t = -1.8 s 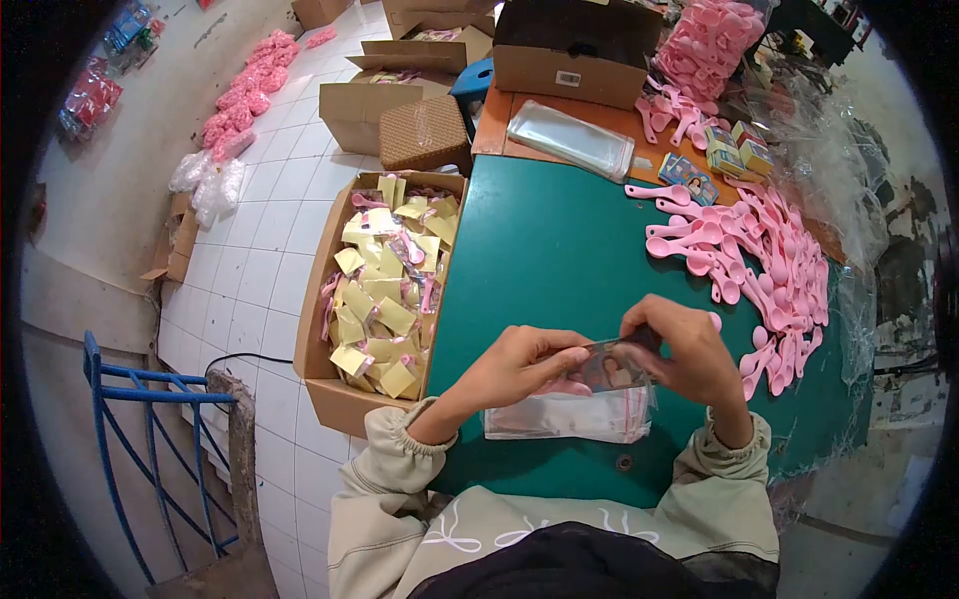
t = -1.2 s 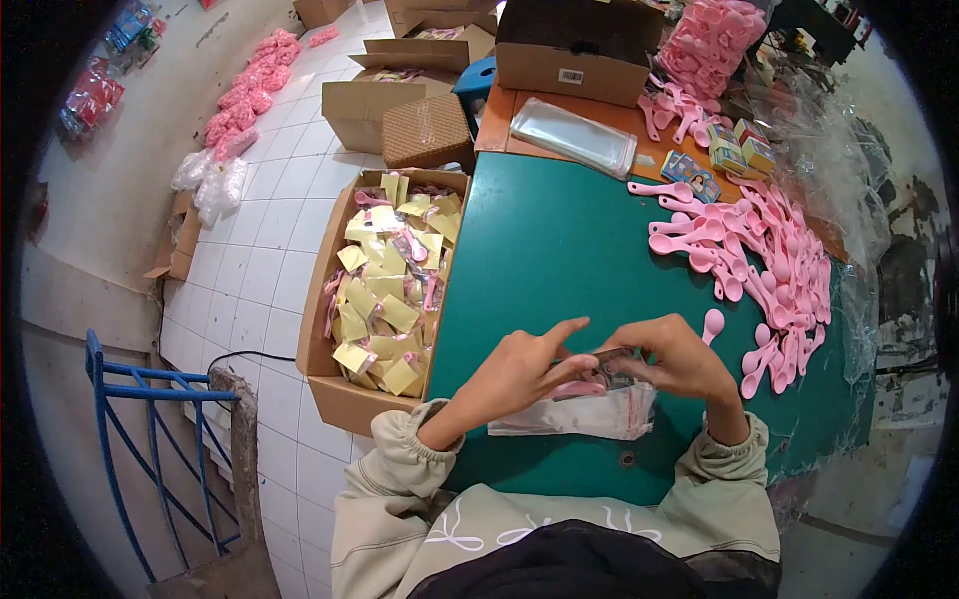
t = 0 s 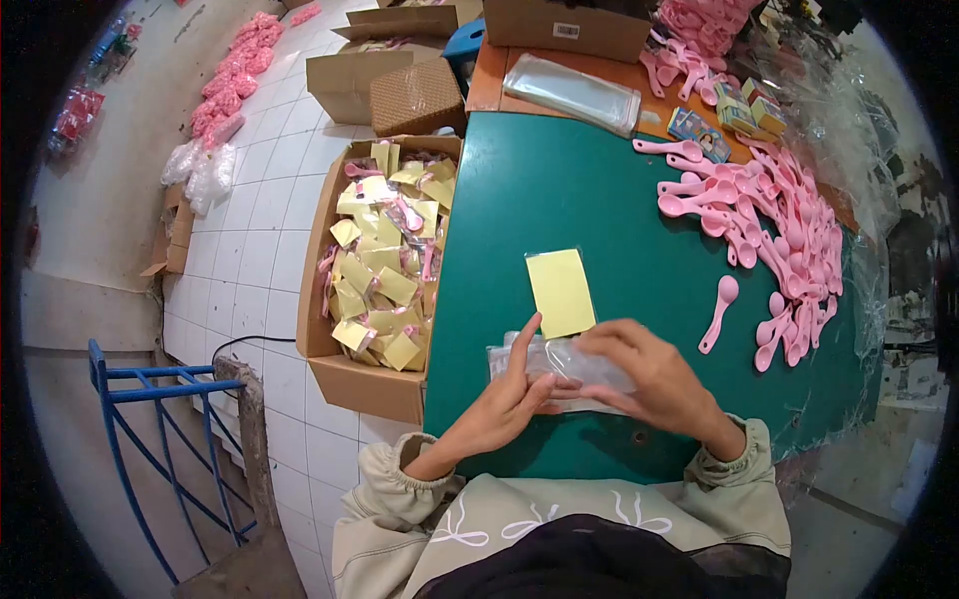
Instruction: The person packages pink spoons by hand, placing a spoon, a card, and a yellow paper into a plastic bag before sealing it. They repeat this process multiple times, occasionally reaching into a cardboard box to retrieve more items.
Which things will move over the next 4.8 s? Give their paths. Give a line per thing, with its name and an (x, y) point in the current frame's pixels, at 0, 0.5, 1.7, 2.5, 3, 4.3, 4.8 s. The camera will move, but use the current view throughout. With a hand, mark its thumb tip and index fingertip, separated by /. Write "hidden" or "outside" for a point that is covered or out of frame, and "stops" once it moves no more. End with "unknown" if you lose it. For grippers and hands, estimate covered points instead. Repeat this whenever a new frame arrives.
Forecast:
pink plastic spoon: (594, 346) (587, 345) (576, 361) (587, 383) (589, 378) hidden hidden
picture card with yellow back: (560, 292) (560, 299) (543, 304) (556, 332) (554, 337) (397, 308) (397, 308)
clear plastic bag: (565, 317) (562, 325) (545, 333) (558, 350) (557, 348) (400, 308) (400, 308)
pink plastic spoon: (721, 310) (721, 310) (721, 310) (721, 310) (721, 310) (725, 301) (672, 341)
clear plastic bag: hidden hidden hidden hidden hidden (575, 371) (595, 369)
left hand: (547, 373)/(536, 317) (532, 397)/(527, 346) (545, 388)/(557, 366) (541, 409)/(544, 397) (550, 401)/(543, 395) (520, 341)/(512, 317) (608, 343)/(599, 329)
right hand: (594, 382)/(593, 347) (570, 420)/(572, 402) (841, 260)/(843, 261) (592, 403)/(597, 388) (596, 375)/(597, 371) (729, 326)/(737, 304) (693, 312)/(702, 294)

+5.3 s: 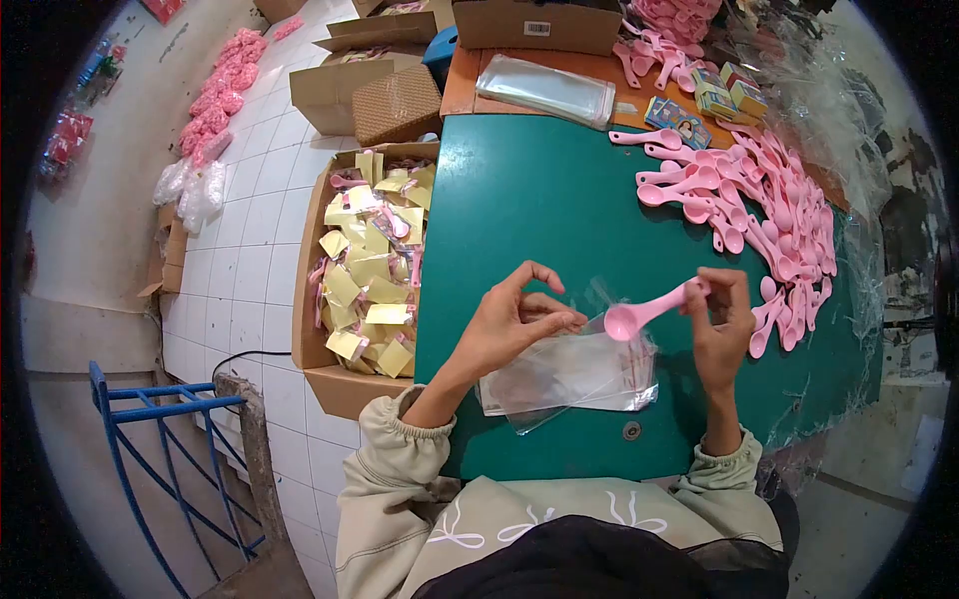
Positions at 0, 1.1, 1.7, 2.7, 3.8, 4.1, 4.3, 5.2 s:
pink plastic spoon: (653, 308) (613, 321) (526, 330) (573, 392) (572, 413) (577, 386) (580, 364) (575, 381)
clear plastic bag: (569, 359) (589, 333) (558, 302) (578, 388) (575, 407) (550, 348) (551, 348) (549, 358)
picture card with yellow back: hidden (671, 116) (679, 115) (603, 375) (574, 401) (543, 329) (545, 325) (546, 337)
left hand: (569, 311)/(557, 295) (589, 312)/(607, 313) (532, 281)/(569, 279) (599, 361)/(596, 289) (524, 404)/(501, 331) (523, 410)/(513, 359) (533, 427)/(523, 374) (540, 418)/(522, 367)
right hand: (689, 287)/(698, 276) (655, 327)/(667, 294) (703, 130)/(710, 118) (606, 367)/(604, 339) (622, 402)/(621, 383) (581, 426)/(577, 386) (575, 433)/(572, 417) (571, 464)/(568, 449)

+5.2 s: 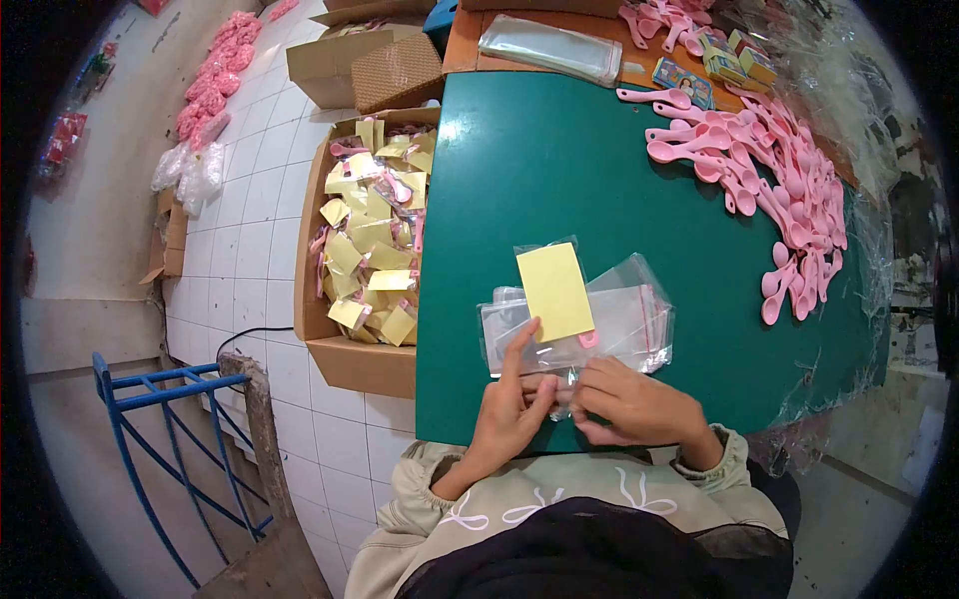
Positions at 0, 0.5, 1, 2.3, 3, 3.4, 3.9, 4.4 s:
pink plastic spoon: (587, 338) (585, 341) (584, 349) (586, 361) hidden hidden hidden hidden
clear plastic bag: (559, 314) (560, 316) (559, 321) (553, 323) (364, 258) stops
picture card with yellow back: (556, 291) (555, 288) (556, 298) (551, 316) (364, 258) stops
pink plastic spoon: hidden hidden hidden hidden (718, 168) (752, 184) (744, 213) (680, 243)
left hand: (550, 379)/(531, 324) (548, 385)/(563, 359) (534, 387)/(545, 362) (542, 373)/(536, 343) (499, 275)/(482, 248) (593, 285)/(585, 263) (592, 278)/(585, 268) (604, 306)/(598, 301)
right hand: (584, 428)/(580, 412) (832, 221)/(832, 209) (587, 377)/(589, 354) (593, 349)/(589, 322) (724, 181)/(726, 165) (753, 201)/(744, 159) (740, 201)/(737, 145) (698, 217)/(693, 194)

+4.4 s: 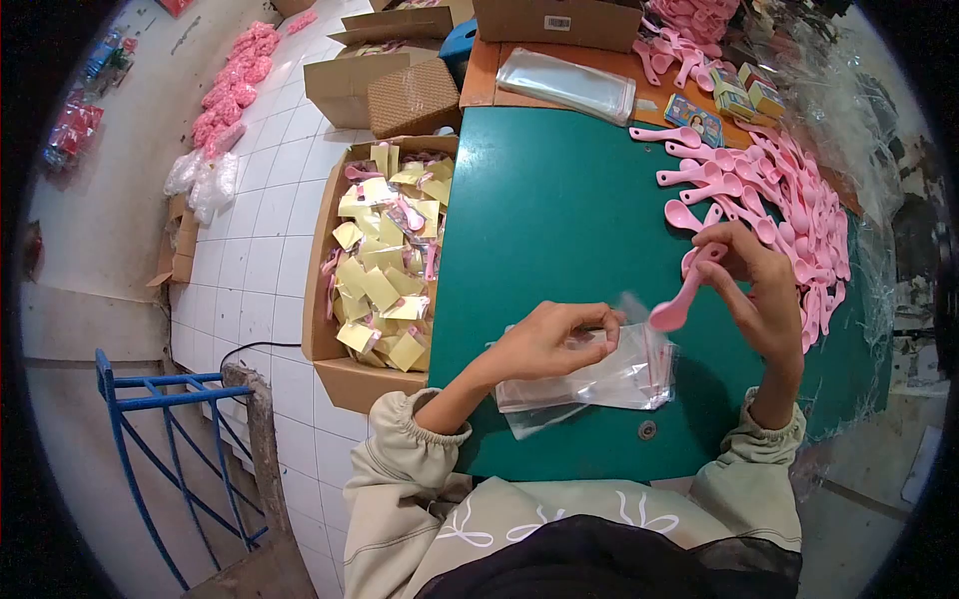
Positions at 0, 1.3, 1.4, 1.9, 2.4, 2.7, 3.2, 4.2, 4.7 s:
pink plastic spoon: (686, 291) (657, 276) (654, 280) (626, 295) (558, 314) (556, 313) (565, 325) (601, 379) (590, 363)
clear plastic bag: (581, 368) (590, 330) (590, 330) (605, 319) (580, 269) (580, 266) (597, 306) (617, 366) (572, 338)
picture card with yellow back: hidden hidden hidden (689, 110) (691, 116) (701, 111) (649, 284) (608, 356) (572, 317)
left hand: (611, 348)/(605, 342) (593, 301)/(585, 269) (594, 301)/(590, 272) (588, 294)/(600, 295) (528, 257)/(564, 263) (534, 256)/(565, 262) (567, 289)/(586, 286) (557, 385)/(560, 309) (536, 400)/(527, 353)
right hand: (704, 265)/(701, 243) (696, 253)/(720, 239) (690, 257)/(716, 243) (658, 296)/(672, 258) (708, 128)/(714, 116) (722, 117)/(728, 106) (681, 261)/(675, 239) (647, 365)/(660, 362) (592, 423)/(588, 389)

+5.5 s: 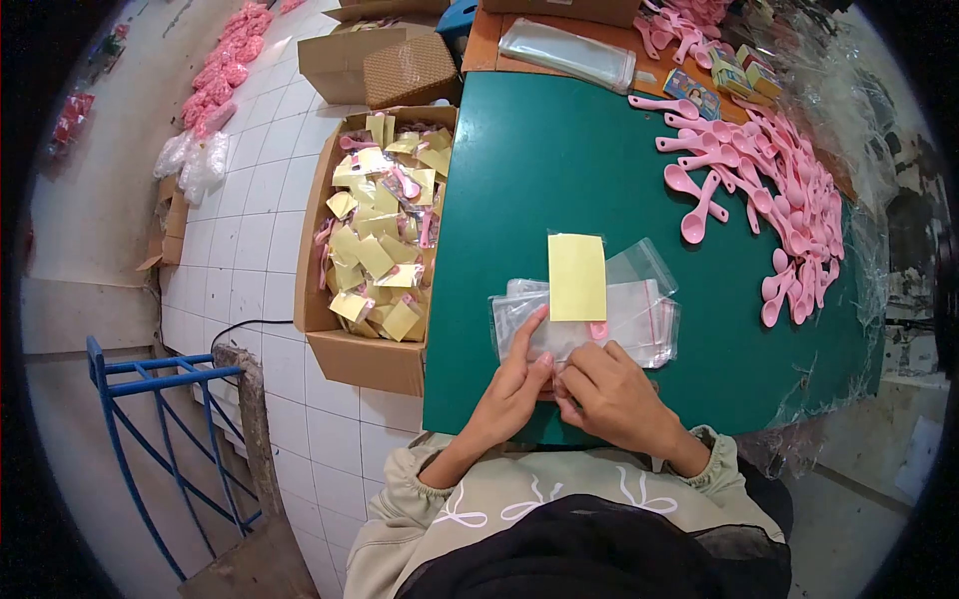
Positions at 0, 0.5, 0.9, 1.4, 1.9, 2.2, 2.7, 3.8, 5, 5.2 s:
pink plastic spoon: (598, 329) (592, 323) (595, 322) (594, 324) (590, 327) (589, 328) (595, 338) (596, 368) hidden hidden
clear plastic bag: (577, 302) (562, 303) (561, 302) (563, 303) (559, 307) (553, 308) (551, 325) (560, 335) (394, 229) (394, 229)
picture card with yellow back: (577, 277) (562, 274) (561, 276) (561, 278) (557, 280) (554, 279) (552, 294) (560, 324) (394, 229) (394, 229)
left hand: (549, 361)/(540, 310) (552, 353)/(536, 301) (538, 375)/(532, 327) (546, 373)/(529, 314) (554, 365)/(550, 314) (554, 369)/(574, 350) (553, 382)/(575, 364) (552, 380)/(542, 368) (352, 266)/(330, 240) (516, 252)/(496, 231)
right hand: (565, 399)/(569, 385) (636, 413)/(638, 394) (577, 401)/(581, 384) (569, 403)/(573, 390) (693, 392)/(704, 376) (852, 254)/(854, 241) (603, 371)/(615, 338) (604, 362)/(609, 356) (710, 188)/(713, 172) (700, 188)/(705, 169)

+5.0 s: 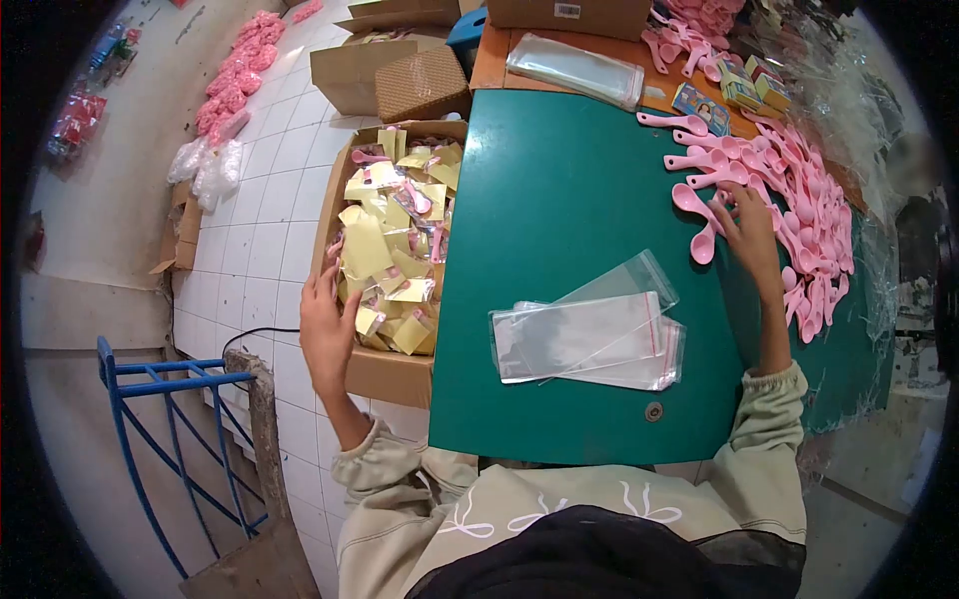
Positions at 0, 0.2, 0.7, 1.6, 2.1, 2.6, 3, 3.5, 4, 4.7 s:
pink plastic spoon: (707, 232) (711, 231) (725, 238) (671, 269) (676, 230) (636, 274) (589, 310) (578, 303) (570, 316) (555, 384)
clear plastic bag: (614, 292) (614, 292) (610, 292) (603, 274) (605, 289) (608, 296) (601, 282) (608, 257) (605, 270) (596, 344)
picture card with yellow back: hidden hidden hidden hidden hidden hidden (699, 84) (702, 103) (704, 177) (694, 340)
left hand: (361, 286)/(339, 259) (520, 278)/(501, 256) (605, 291)/(608, 263) (586, 262)/(578, 254) (605, 274)/(596, 247) (611, 272)/(618, 259) (596, 253)/(620, 267) (580, 238)/(609, 258) (576, 250)/(606, 263) (579, 344)/(600, 348)
right hand: (717, 208)/(722, 190) (708, 207)/(713, 187) (721, 203)/(721, 189) (687, 236)/(695, 227) (715, 205)/(728, 185) (667, 246)/(686, 219) (714, 241)/(650, 230) (724, 117)/(729, 105) (733, 179)/(734, 160) (727, 339)/(740, 304)

